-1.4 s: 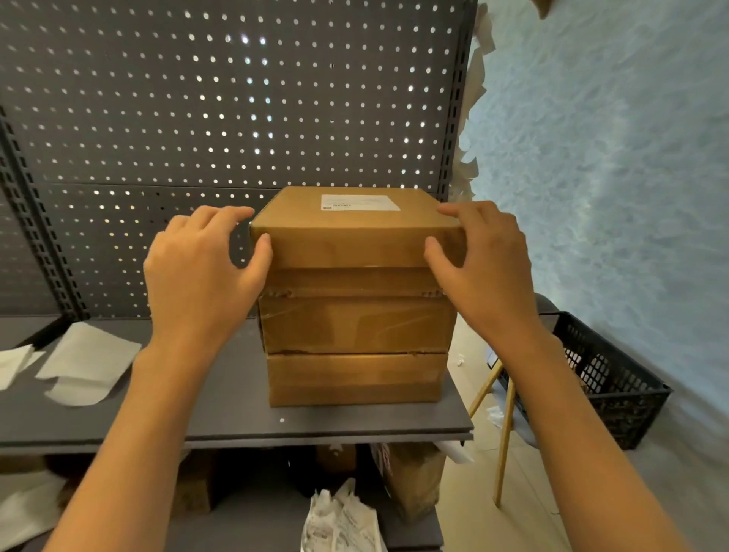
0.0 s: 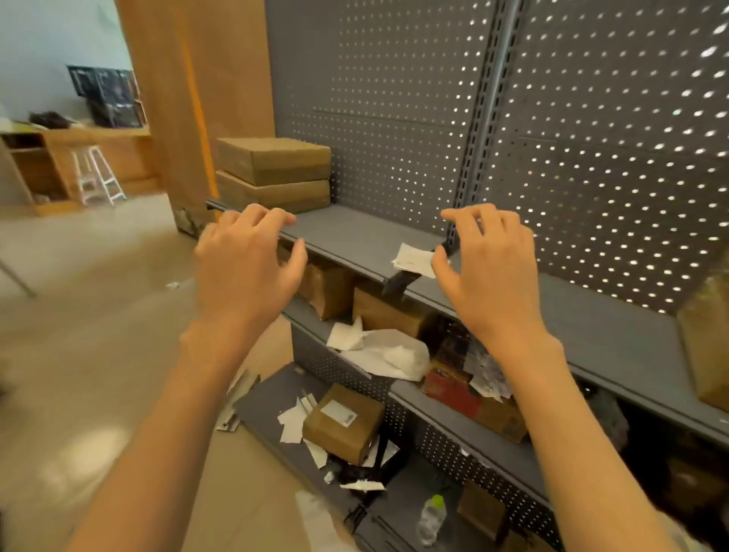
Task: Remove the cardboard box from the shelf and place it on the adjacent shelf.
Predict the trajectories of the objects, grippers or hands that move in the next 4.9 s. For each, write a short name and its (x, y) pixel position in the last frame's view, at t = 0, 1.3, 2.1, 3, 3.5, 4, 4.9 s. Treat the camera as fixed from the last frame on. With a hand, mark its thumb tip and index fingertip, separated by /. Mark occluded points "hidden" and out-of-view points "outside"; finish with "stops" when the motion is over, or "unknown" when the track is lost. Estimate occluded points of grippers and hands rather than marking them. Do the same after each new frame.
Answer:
flat brown cardboard box: (275, 159) (275, 159) (276, 169) (269, 139) (289, 141) (331, 157) (346, 211)
left hand: (299, 236)/(289, 220) (171, 138)/(170, 134) (221, 132)/(228, 132) (213, 115)/(227, 116) (237, 118)/(253, 113) (273, 138)/(289, 135) (307, 194)/(311, 188)
right hand: (443, 247)/(452, 216) (222, 139)/(228, 126) (250, 137)/(276, 133) (242, 130)/(266, 131) (263, 136)/(295, 138) (324, 151)/(358, 152) (357, 209)/(383, 210)

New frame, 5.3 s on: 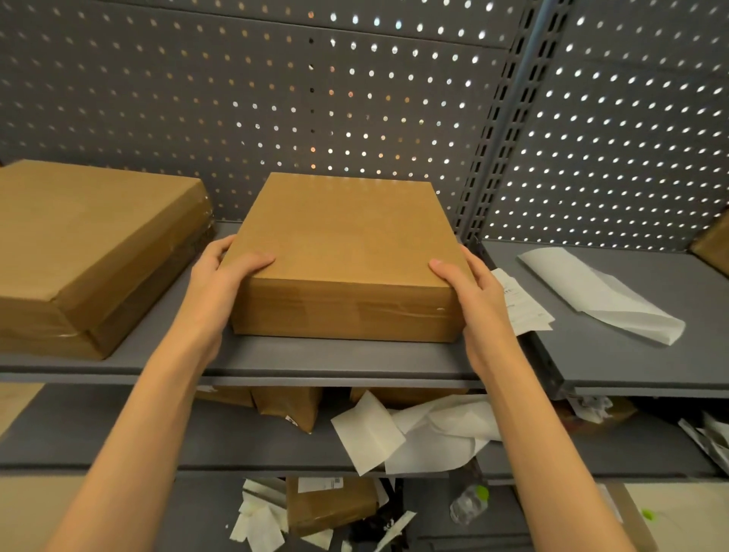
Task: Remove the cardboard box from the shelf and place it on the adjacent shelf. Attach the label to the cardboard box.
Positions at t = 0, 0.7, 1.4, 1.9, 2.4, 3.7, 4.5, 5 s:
white printed shipping label: (518, 303) (518, 303) (518, 303) (518, 303) (492, 304) (543, 197) (537, 198) (538, 200)
folded strip of labels on backing paper: (519, 307) (519, 307) (519, 307) (519, 307) (490, 308) (547, 291) stops
left hand: (267, 249)/(249, 225) (273, 245)/(256, 222) (336, 228)/(325, 205) (463, 241)/(452, 228) (517, 248)/(505, 237) (522, 200)/(500, 165) (510, 199)/(499, 170) (516, 201)/(506, 173)
right hand: (434, 257)/(451, 236) (435, 254)/(452, 235) (503, 258)/(505, 240) (513, 293)/(532, 267) (503, 295)/(507, 259) (564, 242)/(562, 214) (576, 241)/(579, 208) (576, 246)/(573, 222)

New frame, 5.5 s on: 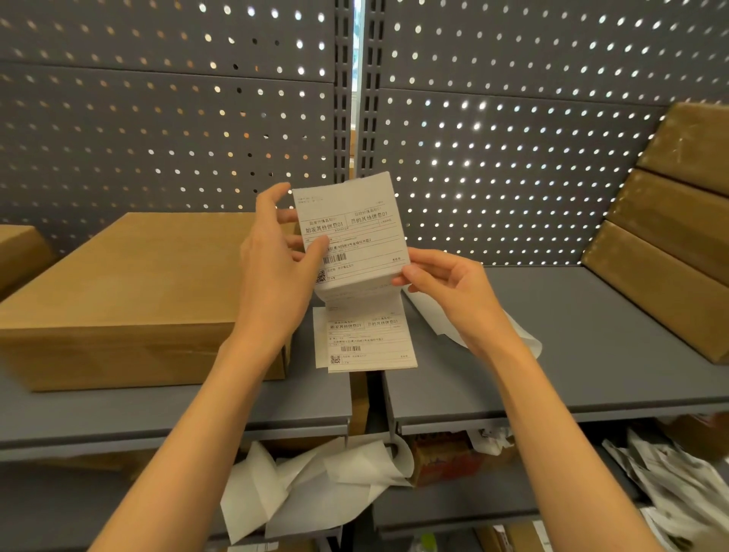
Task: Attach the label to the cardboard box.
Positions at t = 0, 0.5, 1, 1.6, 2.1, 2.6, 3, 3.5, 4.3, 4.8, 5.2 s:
white printed shipping label: (351, 231) (365, 259) (394, 303) (399, 318) (403, 316) (404, 316) (404, 317) (406, 315) (405, 316) (403, 296) (398, 277)
folded strip of labels on backing paper: (363, 326) (364, 337) (364, 353) (357, 356) (356, 355) (356, 354) (355, 355) (354, 354) (354, 353) (358, 342) (360, 336)
left hand: (327, 232)/(292, 178) (323, 228)/(321, 208) (378, 256)/(379, 251) (390, 275)/(387, 266) (392, 274)/(389, 264) (392, 269)/(388, 264) (396, 270)/(393, 261) (394, 267)/(400, 259) (392, 264)/(395, 261) (380, 248)/(384, 245) (362, 230)/(366, 229)
right hand: (404, 269)/(394, 247) (396, 256)/(402, 222) (367, 241)/(373, 249) (380, 259)/(376, 286) (384, 261)/(379, 282) (379, 259)/(375, 279) (384, 259)/(375, 288) (384, 265)/(375, 292) (385, 260)/(386, 285) (398, 277)/(390, 288) (412, 279)/(397, 291)

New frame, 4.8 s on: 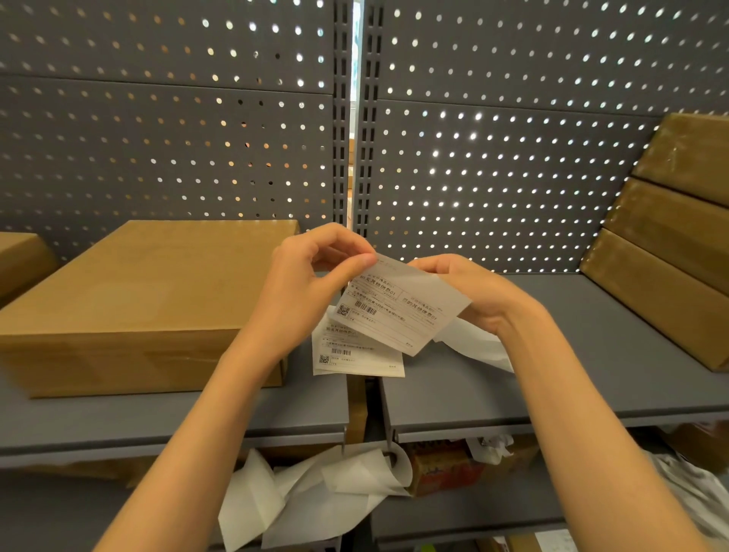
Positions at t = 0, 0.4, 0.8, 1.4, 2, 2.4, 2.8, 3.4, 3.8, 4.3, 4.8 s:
white printed shipping label: (400, 303) (394, 284) (389, 275) (372, 255) (335, 221) (291, 201) (265, 222) (341, 245) (318, 258) (217, 233) (170, 224)
folded strip of labels on backing paper: (355, 349) (358, 343) (359, 340) (360, 333) (362, 316) (362, 315) (363, 358) stops
left hand: (376, 256)/(380, 253) (359, 238)/(362, 237) (350, 231)/(352, 228) (320, 207)/(325, 208) (271, 180)/(274, 178) (215, 155)/(217, 153) (216, 161)/(220, 158) (284, 193)/(290, 193) (260, 224)/(257, 207) (163, 216)/(152, 182) (132, 208)/(128, 180)
right hand: (395, 284)/(387, 295) (409, 286)/(394, 298) (406, 292)/(398, 300) (412, 293)/(403, 300) (412, 287)/(408, 300) (414, 285)/(412, 297) (420, 279)/(414, 285) (407, 237)/(401, 241) (361, 255)/(364, 253) (261, 218)/(267, 217) (210, 214)/(219, 212)

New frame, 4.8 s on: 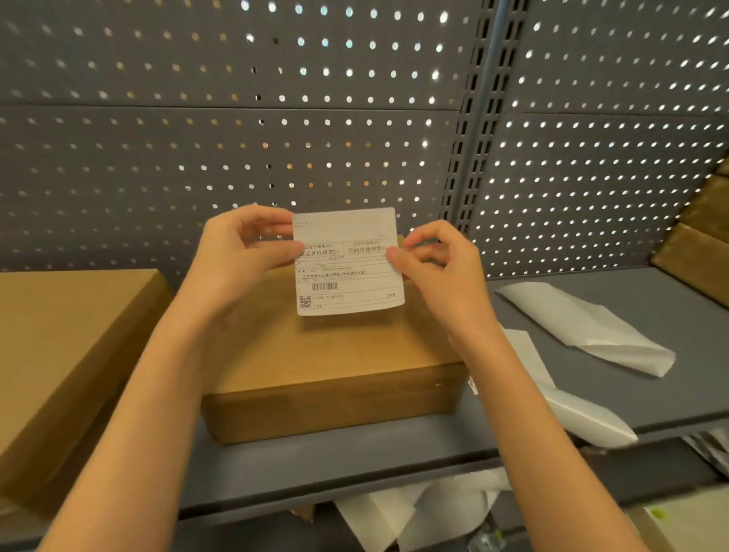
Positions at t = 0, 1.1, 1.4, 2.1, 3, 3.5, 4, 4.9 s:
white printed shipping label: (347, 262) (335, 291) (333, 289) (331, 298) stops
left hand: (302, 247)/(302, 220) (294, 277)/(278, 245) (292, 274)/(269, 249) (291, 280)/(270, 264) (291, 282)/(274, 267) (295, 281)/(276, 264) (301, 261)/(308, 259) (303, 285)/(300, 264)
right hand: (387, 250)/(402, 248) (366, 273)/(371, 266) (366, 273)/(362, 267) (367, 276)/(363, 270) (370, 284)/(373, 291) (373, 282)/(380, 285) (361, 255)/(348, 255) (346, 274)/(355, 263)

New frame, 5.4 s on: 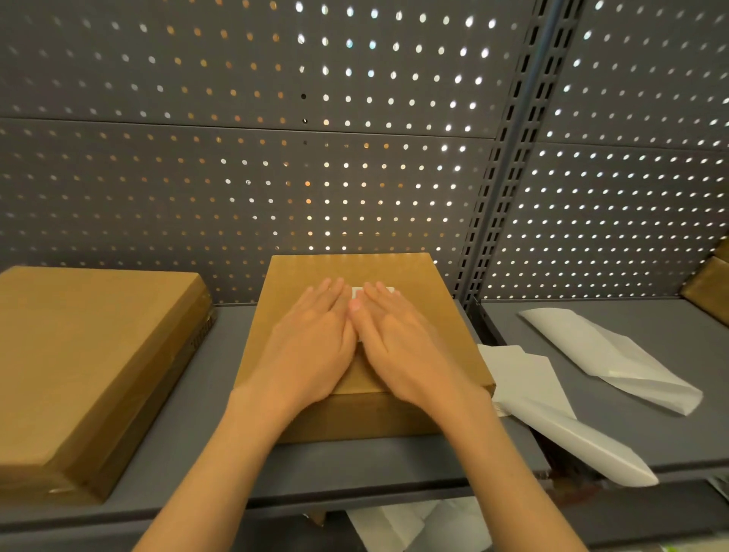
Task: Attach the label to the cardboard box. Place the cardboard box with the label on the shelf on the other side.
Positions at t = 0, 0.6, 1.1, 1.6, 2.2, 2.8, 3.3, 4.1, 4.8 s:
flat brown cardboard box: (358, 346) (358, 346) (358, 346) (358, 346) (358, 346) (358, 346) (360, 349) (363, 331) (511, 342)
white printed shipping label: (358, 310) (358, 314) (358, 314) (358, 314) (358, 314) (358, 314) (358, 314) (366, 296) (524, 297)
left hand: (364, 312)/(352, 276) (332, 324)/(336, 289) (353, 329)/(349, 294) (332, 359)/(325, 335) (345, 367)/(341, 342) (327, 368)/(329, 346) (284, 355)/(262, 334) (271, 356)/(266, 318) (391, 355)/(371, 278)
right hand: (353, 305)/(354, 282) (386, 323)/(382, 298) (362, 338)/(358, 302) (379, 355)/(381, 338) (390, 358)/(390, 334) (414, 360)/(403, 338) (455, 348)/(477, 327) (466, 353)/(477, 325) (700, 434)/(687, 371)

